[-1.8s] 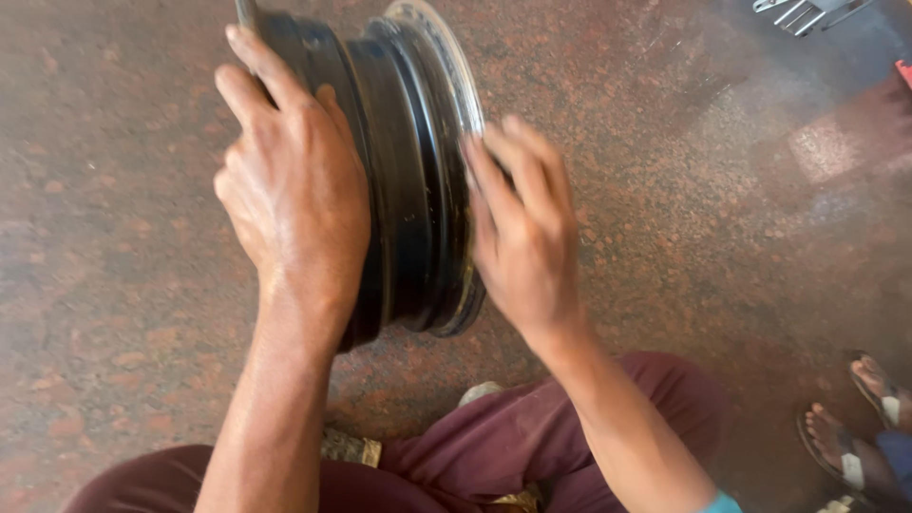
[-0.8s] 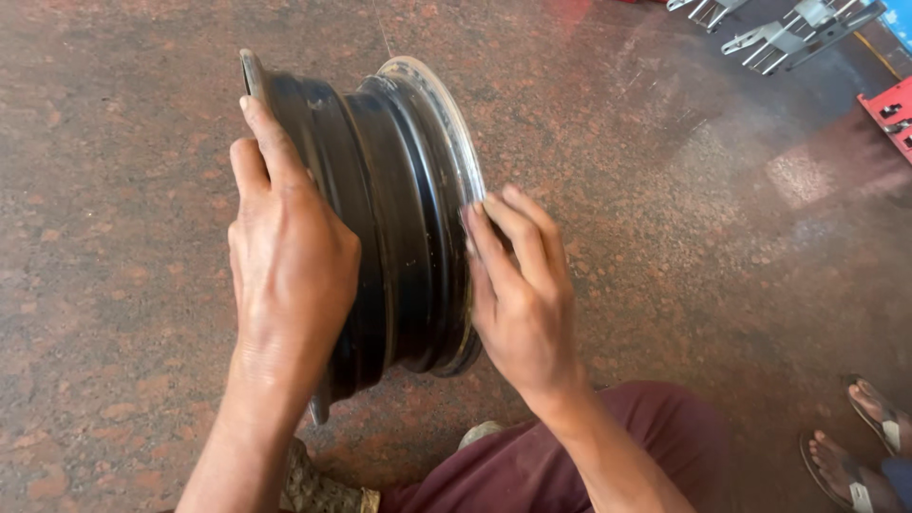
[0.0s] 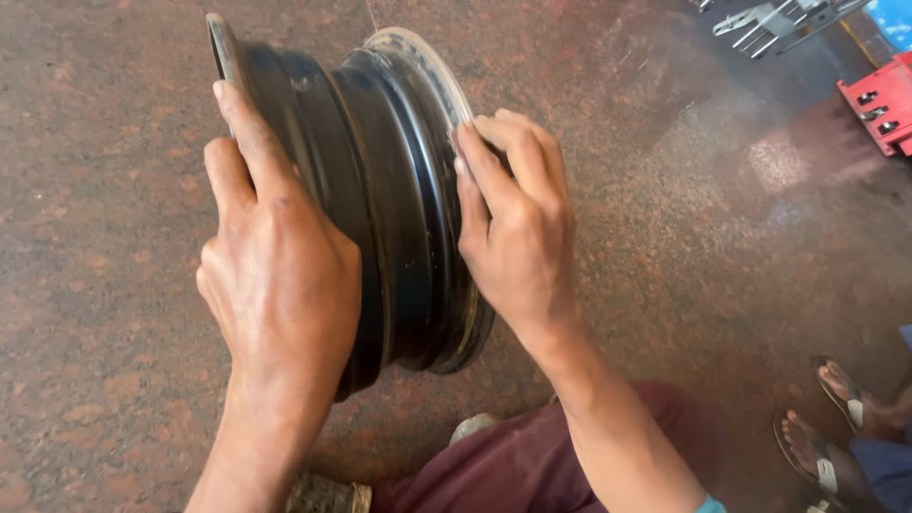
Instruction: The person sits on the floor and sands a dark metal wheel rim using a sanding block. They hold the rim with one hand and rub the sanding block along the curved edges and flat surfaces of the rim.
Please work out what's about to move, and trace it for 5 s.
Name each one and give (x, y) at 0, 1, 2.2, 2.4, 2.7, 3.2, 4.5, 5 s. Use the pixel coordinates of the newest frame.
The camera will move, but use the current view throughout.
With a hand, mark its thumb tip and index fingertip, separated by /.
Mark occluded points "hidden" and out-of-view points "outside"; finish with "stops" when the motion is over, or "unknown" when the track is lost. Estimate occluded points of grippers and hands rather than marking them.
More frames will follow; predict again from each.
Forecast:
dark metal wheel rim: (365, 204) (364, 202) (358, 213) (357, 215) (358, 221) (360, 217) (351, 220) (339, 235)
maroon and blue sanding block: (456, 138) (453, 142) (468, 179) (471, 233) (466, 253) (451, 186) (466, 180) (459, 226)
left hand: (285, 217)/(205, 105) (274, 205)/(200, 99) (266, 217)/(199, 116) (263, 210)/(196, 108) (266, 174)/(189, 94) (276, 215)/(203, 133) (251, 221)/(182, 143) (249, 229)/(177, 153)
right hand: (465, 189)/(462, 157) (460, 177)/(456, 143) (474, 218)/(472, 184) (468, 241)/(465, 211) (468, 267)/(461, 234) (465, 235)/(459, 200) (477, 231)/(477, 193) (474, 237)/(470, 197)

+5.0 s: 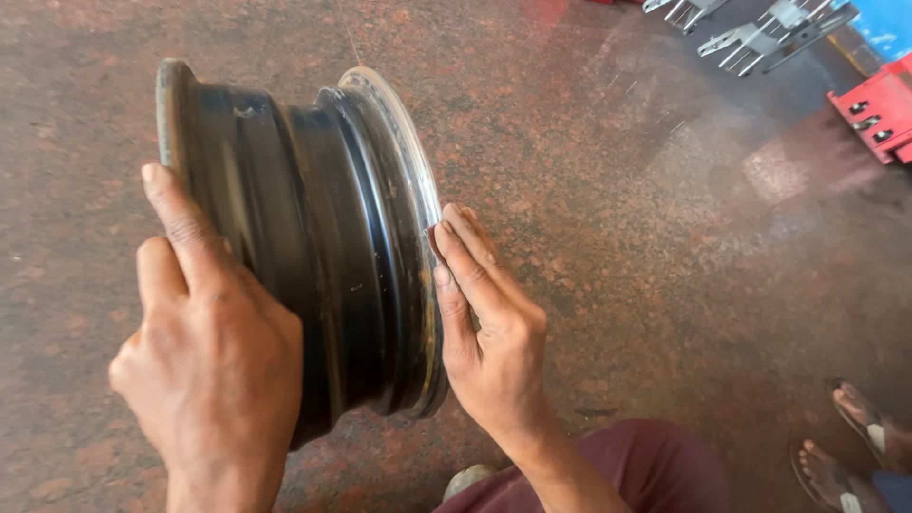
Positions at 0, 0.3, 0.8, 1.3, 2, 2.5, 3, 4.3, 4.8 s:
dark metal wheel rim: (311, 249) (310, 230) (324, 217) (351, 210) (393, 280) (418, 302) (363, 331) (365, 271) (357, 284)
maroon and blue sanding block: (433, 239) (396, 169) (522, 285) (491, 340) (462, 324) (552, 256) (492, 289) (440, 177) (453, 243)
left hand: (215, 245)/(137, 168) (213, 237)/(121, 148) (228, 239)/(140, 147) (228, 223)/(128, 114) (361, 305)/(140, 248) (358, 365)/(190, 333) (241, 292)/(115, 228) (248, 236)/(147, 160) (240, 230)/(136, 162)
right hand: (449, 250)/(444, 210) (414, 205)/(402, 166) (531, 305)/(523, 279) (487, 347)/(479, 323) (466, 330)/(451, 306) (556, 259)/(540, 233) (505, 324)/(501, 284) (458, 213)/(448, 174) (471, 278)/(458, 233)

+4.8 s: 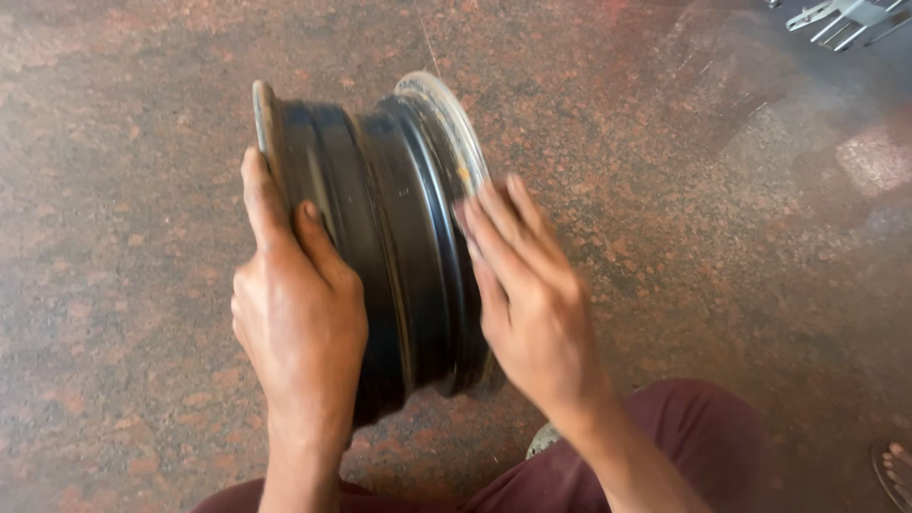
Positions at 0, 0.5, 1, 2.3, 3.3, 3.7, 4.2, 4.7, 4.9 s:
dark metal wheel rim: (385, 245) (379, 241) (386, 259) (378, 263) (380, 241) (382, 254) (375, 243) (381, 240) (378, 250)
maroon and blue sanding block: (462, 215) (451, 165) (464, 230) (465, 213) (467, 233) (491, 252) (474, 182) (486, 246) (473, 213)
left hand: (300, 201)/(234, 153) (298, 202)/(238, 150) (298, 210)/(238, 159) (291, 224)/(229, 175) (293, 209)/(218, 147) (296, 217)/(227, 148) (286, 211)/(227, 150) stops
right hand: (476, 244)/(465, 207) (463, 193)/(454, 160) (476, 260)/(465, 220) (475, 244)/(469, 207) (469, 249)/(463, 213) (488, 289)/(479, 251) (487, 224)/(481, 186) (493, 267)/(491, 234) (484, 243)/(479, 209)

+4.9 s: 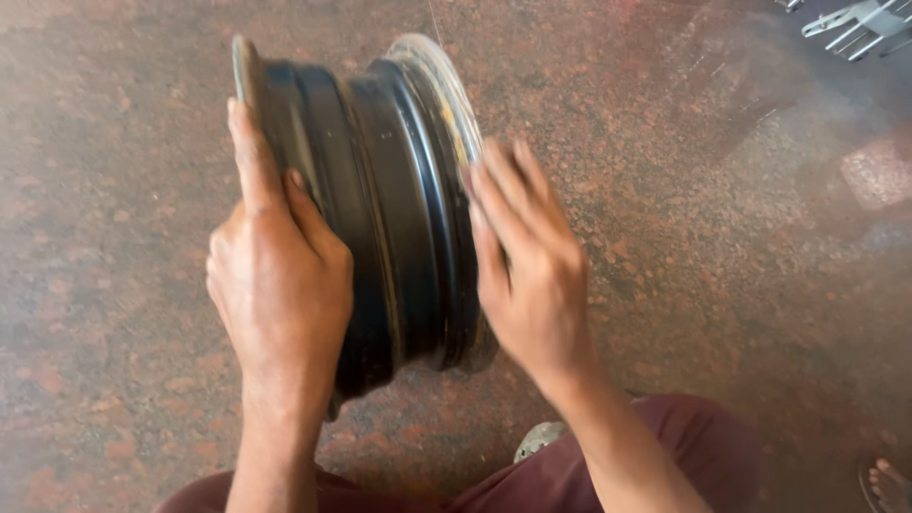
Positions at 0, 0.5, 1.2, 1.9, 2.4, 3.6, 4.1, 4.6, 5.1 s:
dark metal wheel rim: (370, 214) (372, 206) (366, 194) (379, 215) (366, 208) (371, 217) (354, 212) (356, 207) (361, 203)
maroon and blue sanding block: (469, 178) (471, 160) (439, 96) (451, 113) (454, 122) (476, 210) (437, 118) (446, 166) (440, 107)
left hand: (279, 171)/(209, 98) (288, 178)/(220, 109) (285, 177)/(214, 101) (290, 208)/(213, 129) (279, 207)/(204, 132) (273, 186)/(206, 116) (278, 199)/(206, 127) (276, 197)/(193, 120) (282, 193)/(209, 122)
right hand: (479, 210)/(475, 174) (481, 185)/(477, 156) (446, 134)/(440, 98) (462, 140)/(453, 106) (470, 144)/(463, 109) (485, 238)/(480, 203) (447, 151)/(438, 120) (455, 194)/(446, 157) (456, 139)/(446, 107)

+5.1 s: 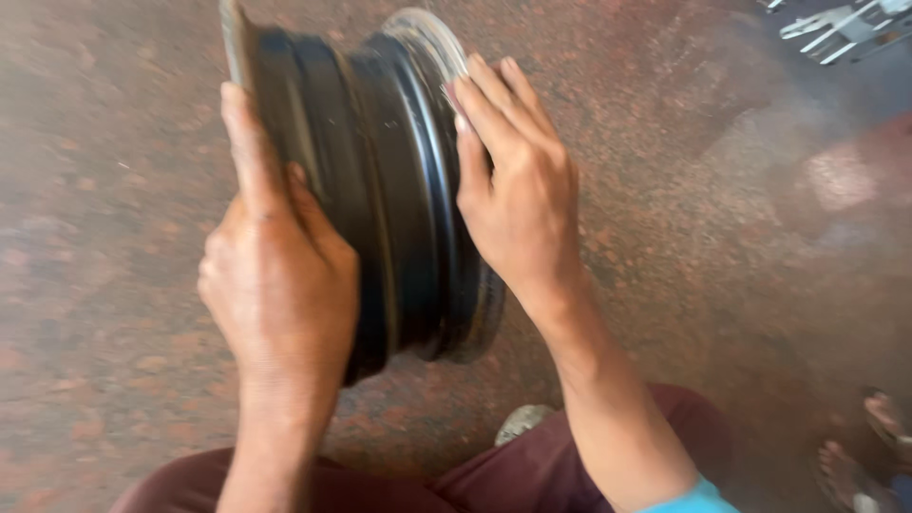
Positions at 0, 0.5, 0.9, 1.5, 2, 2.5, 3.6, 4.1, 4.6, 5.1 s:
maroon and blue sanding block: (453, 95) (469, 165) (543, 131) (495, 160) (506, 159) (466, 83) (471, 54) (519, 186) (492, 127) (511, 241)
left hand: (289, 180)/(216, 103) (281, 177)/(194, 97) (286, 181)/(201, 104) (287, 175)/(202, 100) (290, 179)/(206, 97) (290, 173)/(211, 87) (284, 173)/(207, 85) (279, 160)/(207, 79) (266, 138)/(198, 48) (261, 120)/(179, 24)
right hand: (468, 129)/(459, 96) (473, 197)/(468, 161) (577, 101)/(555, 98) (501, 126)/(488, 117) (479, 144)/(495, 138) (455, 74)/(467, 78) (462, 48)/(462, 41) (501, 139)/(512, 143) (483, 114)/(493, 114) (487, 209)/(505, 207)

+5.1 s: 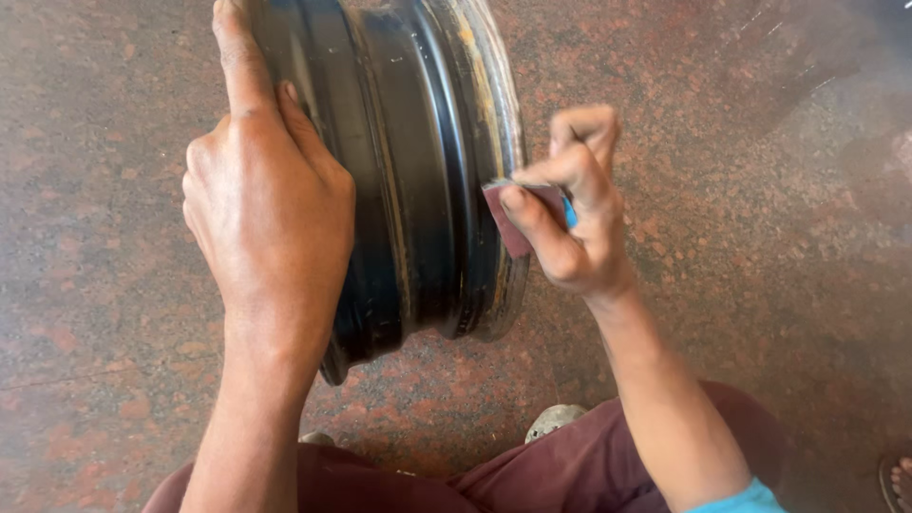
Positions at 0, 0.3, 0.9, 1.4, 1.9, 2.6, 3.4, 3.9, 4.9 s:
dark metal wheel rim: (385, 164) (386, 170) (385, 167) (385, 155) (383, 161) (387, 169) (373, 170) (372, 169) (358, 150)
maroon and blue sanding block: (526, 214) (528, 215) (499, 100) (524, 176) (523, 220) (509, 191) (492, 154) (489, 166) (494, 101)
left hand: (273, 81)/outside (280, 96)/outside (279, 90)/outside (283, 116)/(200, 22) (272, 92)/outside (270, 88)/outside (259, 59)/outside (257, 52)/outside (240, 57)/outside
right hand: (502, 180)/(521, 178) (499, 183)/(517, 182) (484, 104)/(502, 99) (491, 126)/(507, 130) (494, 176)/(516, 175) unknown

